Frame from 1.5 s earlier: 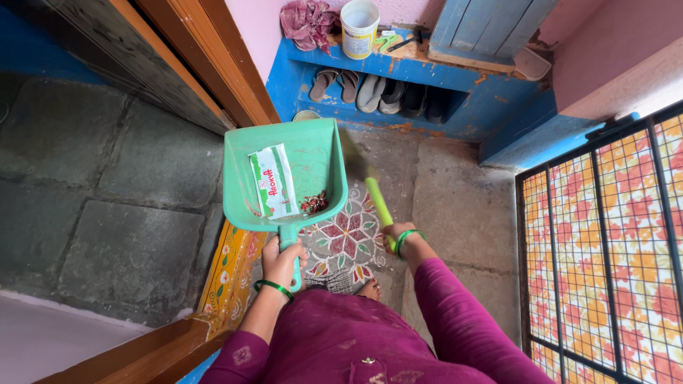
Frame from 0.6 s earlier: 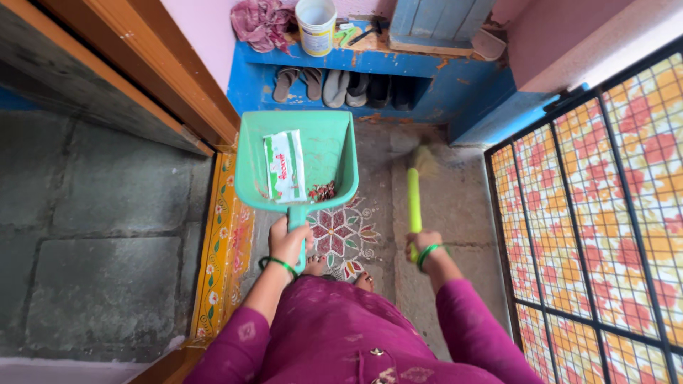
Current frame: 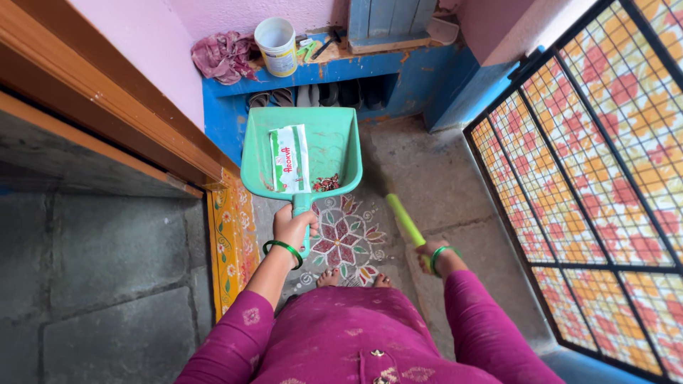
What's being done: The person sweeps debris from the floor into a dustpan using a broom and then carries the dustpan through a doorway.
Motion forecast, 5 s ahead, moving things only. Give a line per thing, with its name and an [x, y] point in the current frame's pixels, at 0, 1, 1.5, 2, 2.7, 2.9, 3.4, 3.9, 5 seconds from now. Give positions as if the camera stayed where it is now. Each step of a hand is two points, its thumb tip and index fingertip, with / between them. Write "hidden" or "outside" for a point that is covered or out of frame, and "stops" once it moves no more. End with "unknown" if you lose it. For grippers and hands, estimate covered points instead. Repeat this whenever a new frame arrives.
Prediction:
green plastic dustpan: [302, 155] [320, 155] [329, 148] [336, 148] [357, 154] [366, 155] [379, 177] [388, 199] [360, 213]
broom with lime-green handle: [397, 206] [417, 203] [392, 227] [370, 225] [421, 229] [368, 235] [484, 246] [430, 225] [486, 226]
left hand: [313, 215]/[313, 215] [324, 212]/[323, 210] [329, 209]/[328, 207] [335, 204]/[334, 205] [353, 213]/[352, 210] [363, 214]/[362, 213] [386, 237]/[383, 237] [405, 265]/[401, 260] [382, 279]/[378, 273]
right hand: [413, 249]/[417, 253] [413, 268]/[419, 268] [414, 291]/[419, 283] [397, 299]/[401, 294] [440, 333]/[445, 326] [400, 308]/[405, 301] [494, 302]/[492, 307] [459, 264]/[463, 267] [498, 257]/[495, 266]

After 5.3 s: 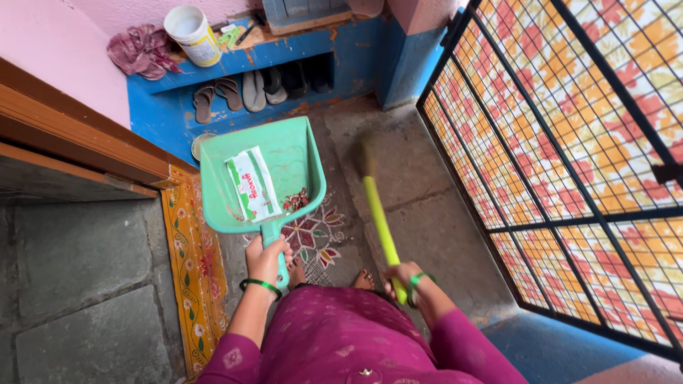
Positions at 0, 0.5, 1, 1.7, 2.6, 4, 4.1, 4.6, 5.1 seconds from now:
green plastic dustpan: [263, 179] [252, 189] [207, 205] [178, 216] [220, 205] [378, 145] [378, 144] [372, 166] [372, 194]
broom with lime-green handle: [370, 189] [410, 243] [262, 282] [268, 291] [291, 272] [322, 257] [321, 276] [309, 290] [291, 297]
left hand: [285, 241]/[283, 237] [266, 254]/[266, 250] [215, 276]/[217, 270] [194, 288]/[195, 282] [219, 280]/[220, 272] [309, 175]/[315, 172] [307, 173]/[314, 171] [302, 188]/[307, 186] [301, 209]/[306, 208]
right hand: [385, 270]/[388, 277] [420, 294]/[422, 303] [322, 334]/[335, 330] [334, 382]/[349, 372] [340, 357]/[358, 358] [289, 350]/[305, 355] [288, 360]/[301, 366] outside [233, 325]/[240, 340]

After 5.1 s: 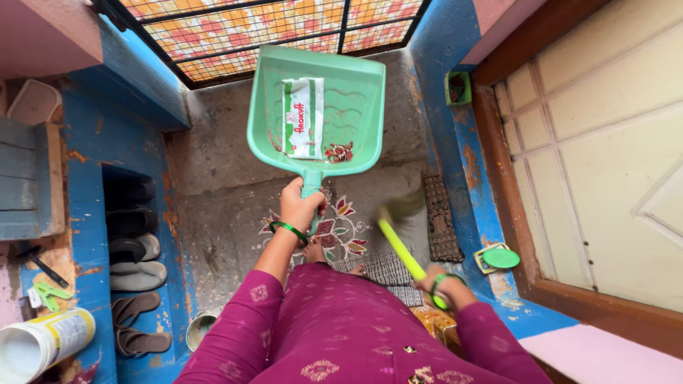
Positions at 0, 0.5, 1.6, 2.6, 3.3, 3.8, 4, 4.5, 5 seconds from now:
green plastic dustpan: [317, 115] [299, 114] [317, 86] [333, 92] [319, 88] [315, 90] [313, 90] [316, 98] [307, 97]
broom with lime-green handle: [387, 229] [419, 229] [386, 301] [347, 210] [326, 192] [400, 323] [383, 268] [391, 262] [356, 186]
left hand: [321, 194]/[320, 190] [309, 195]/[307, 188] [295, 160]/[296, 155] [308, 168]/[310, 162] [297, 164]/[298, 159] [291, 166]/[293, 160] [290, 170]/[292, 164] [293, 173]/[295, 167] [288, 176]/[290, 170]
right hand: [411, 284]/[423, 278] [464, 341]/[468, 325] [365, 339]/[369, 336] [342, 286]/[347, 274] [326, 278]/[330, 263] [382, 354]/[384, 352] [355, 302]/[360, 301] [376, 359]/[386, 349] [358, 270]/[363, 260]

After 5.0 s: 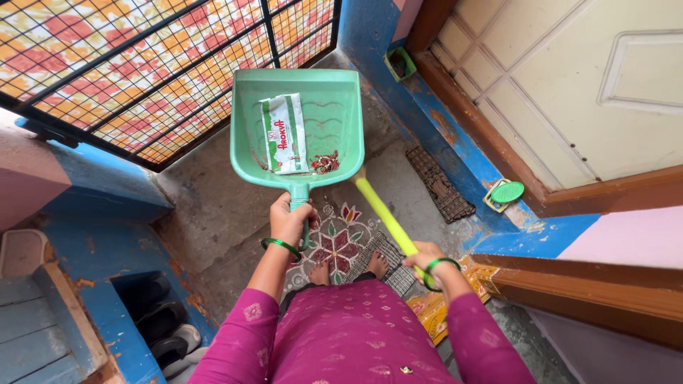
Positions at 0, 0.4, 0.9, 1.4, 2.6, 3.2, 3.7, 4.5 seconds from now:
green plastic dustpan: [297, 130] [295, 126] [300, 125] [329, 142] [351, 140] [352, 143] [341, 143] [340, 137]
broom with lime-green handle: [366, 190] [394, 236] [385, 188] [365, 202] [367, 216] [363, 222] [354, 227] [352, 223]
left hand: [309, 207]/[308, 201] [308, 205]/[307, 199] [314, 200]/[313, 195] [339, 212]/[337, 202] [361, 199]/[359, 190] [361, 205]/[358, 195] [352, 208]/[348, 196] [349, 204]/[346, 193]
right hand: [404, 263]/[403, 253] [400, 277]/[404, 275] [420, 269]/[419, 253] [378, 234]/[379, 237] [369, 200]/[362, 196] [366, 209]/[363, 202] [354, 210]/[350, 203] [353, 206]/[347, 201]

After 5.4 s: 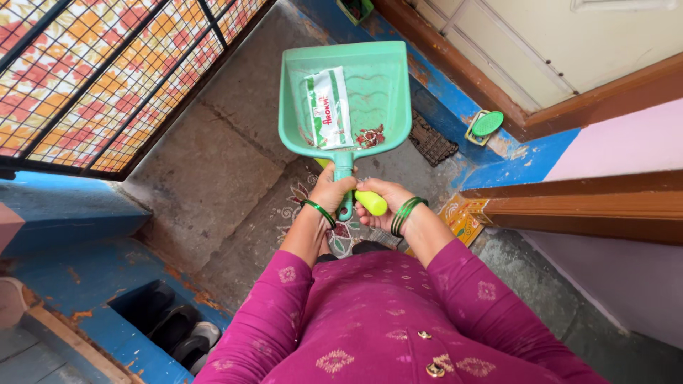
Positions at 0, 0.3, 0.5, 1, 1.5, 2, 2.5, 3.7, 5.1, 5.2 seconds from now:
green plastic dustpan: [345, 102] [368, 106] [358, 100] [350, 106] [326, 115] [322, 96] [353, 56] [367, 2] [422, 6] [422, 4]
broom with lime-green handle: [357, 192] [376, 186] [390, 173] [384, 184] [430, 197] [373, 150] [428, 118] [420, 63] [515, 159] [515, 177]
left hand: [355, 180]/[353, 167] [364, 192]/[365, 170] [357, 184]/[359, 162] [358, 178]/[355, 164] [340, 185]/[337, 172] [343, 169]/[338, 161] [390, 129]/[380, 123] [404, 69]/[391, 76] [445, 75]/[432, 77] [446, 73]/[434, 76]
right hand: [359, 183]/[358, 194] [397, 200]/[386, 200] [447, 244]/[437, 221] [392, 224]/[394, 220] [440, 268]/[441, 252] [401, 191]/[402, 189] [457, 164]/[457, 158] [476, 119]/[468, 103] [572, 211]/[569, 206] [547, 206]/[548, 209]

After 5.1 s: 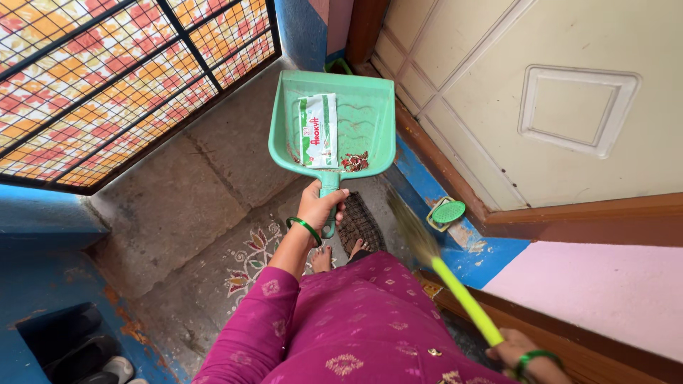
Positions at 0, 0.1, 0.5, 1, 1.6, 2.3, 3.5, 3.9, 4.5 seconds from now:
green plastic dustpan: [333, 127] [333, 125] [330, 119] [300, 115] [255, 110] [288, 178] [264, 291] [262, 289] [243, 292]
broom with lime-green handle: [442, 270] [440, 288] [368, 194] [363, 208] [357, 196] [371, 183] [378, 265] [358, 228] [375, 263]
grey checkered mat: [305, 337] [305, 337] [305, 337] [305, 337] [305, 337] [305, 337] [305, 337] [322, 379] [259, 353]
left hand: [347, 192]/[338, 190] [348, 191]/[340, 189] [346, 188]/[336, 186] [322, 184]/[313, 183] [301, 181]/[291, 182] [351, 233]/[341, 237] [343, 313]/[335, 318] [343, 312]/[333, 316] [325, 321]/[316, 322]
right hand: [482, 343]/[483, 335] [463, 328]/[465, 331] [402, 258]/[402, 254] [385, 248]/[388, 247] [384, 219]/[386, 216] [429, 209]/[423, 205] [440, 204]/[425, 206] [434, 204]/[421, 194] [446, 229]/[440, 225]

